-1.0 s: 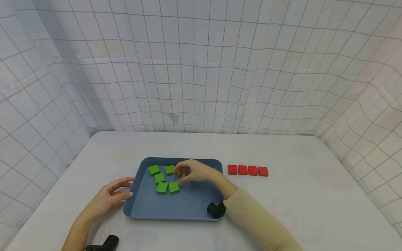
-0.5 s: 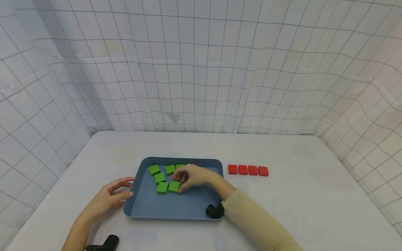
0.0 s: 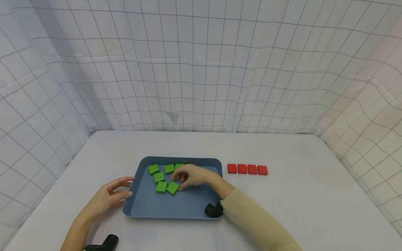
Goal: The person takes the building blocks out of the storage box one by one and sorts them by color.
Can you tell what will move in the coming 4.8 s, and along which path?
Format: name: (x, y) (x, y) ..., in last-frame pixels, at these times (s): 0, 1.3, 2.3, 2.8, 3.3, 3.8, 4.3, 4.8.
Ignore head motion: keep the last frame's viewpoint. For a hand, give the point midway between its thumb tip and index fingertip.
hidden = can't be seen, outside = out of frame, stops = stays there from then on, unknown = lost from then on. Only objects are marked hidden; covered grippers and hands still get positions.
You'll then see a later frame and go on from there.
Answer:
green block: (173, 188) (177, 172) (216, 164) (229, 173) (235, 183) (235, 192) (236, 193) (237, 194)
right hand: (169, 185) (175, 172) (214, 165) (227, 173) (232, 184) (233, 192) (234, 194) (234, 195)

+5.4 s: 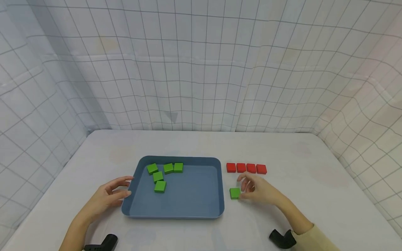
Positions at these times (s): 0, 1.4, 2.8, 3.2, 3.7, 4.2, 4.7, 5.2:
green block: (178, 167) (178, 167) (178, 169) (178, 172) (177, 173) (177, 173) (175, 168) (185, 159)
right hand: (231, 189) (180, 157) (172, 169) (171, 173) (172, 173) (171, 173) (171, 169) (181, 160)

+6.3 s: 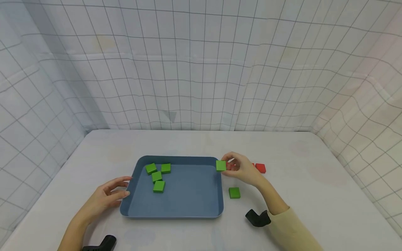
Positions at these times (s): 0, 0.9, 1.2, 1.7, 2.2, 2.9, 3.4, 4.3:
green block: (221, 166) (242, 183) (245, 188) (246, 192) stops
right hand: (216, 168) (237, 185) (240, 190) (241, 193) (241, 193) (237, 185) (211, 168) (172, 155)

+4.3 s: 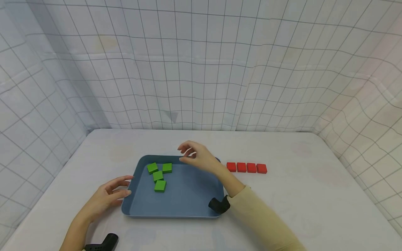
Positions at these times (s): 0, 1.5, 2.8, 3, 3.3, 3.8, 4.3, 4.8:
green block: (167, 167) (167, 168) (168, 170) (169, 168) (173, 164) (189, 159) (209, 158) (231, 166)
right hand: (173, 155) (161, 169) (164, 170) (165, 168) (170, 165) (186, 159) (205, 159) (227, 168)

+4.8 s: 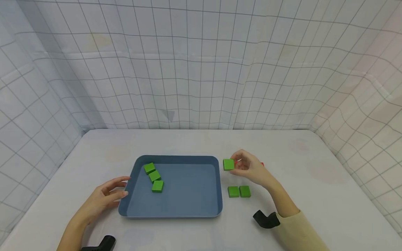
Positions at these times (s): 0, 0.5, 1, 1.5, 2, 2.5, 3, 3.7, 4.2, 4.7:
green block: (229, 165) (247, 174) (255, 184) (256, 191) stops
right hand: (224, 167) (243, 176) (251, 186) (251, 192) (252, 193) (252, 194) (249, 185) (207, 168) (181, 163) (164, 166)

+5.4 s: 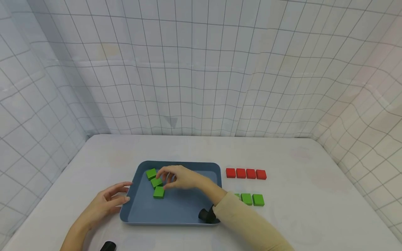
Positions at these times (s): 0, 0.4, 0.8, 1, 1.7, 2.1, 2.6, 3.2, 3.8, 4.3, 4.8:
green block: (159, 192) (159, 192) (159, 192) (159, 193) (158, 194) (159, 192) (164, 182) (180, 168) (209, 166) (231, 172) (247, 182)
right hand: (154, 183) (154, 189) (153, 190) (153, 190) (155, 192) (155, 190) (160, 182) (177, 169) (205, 167) (227, 174) (243, 183)

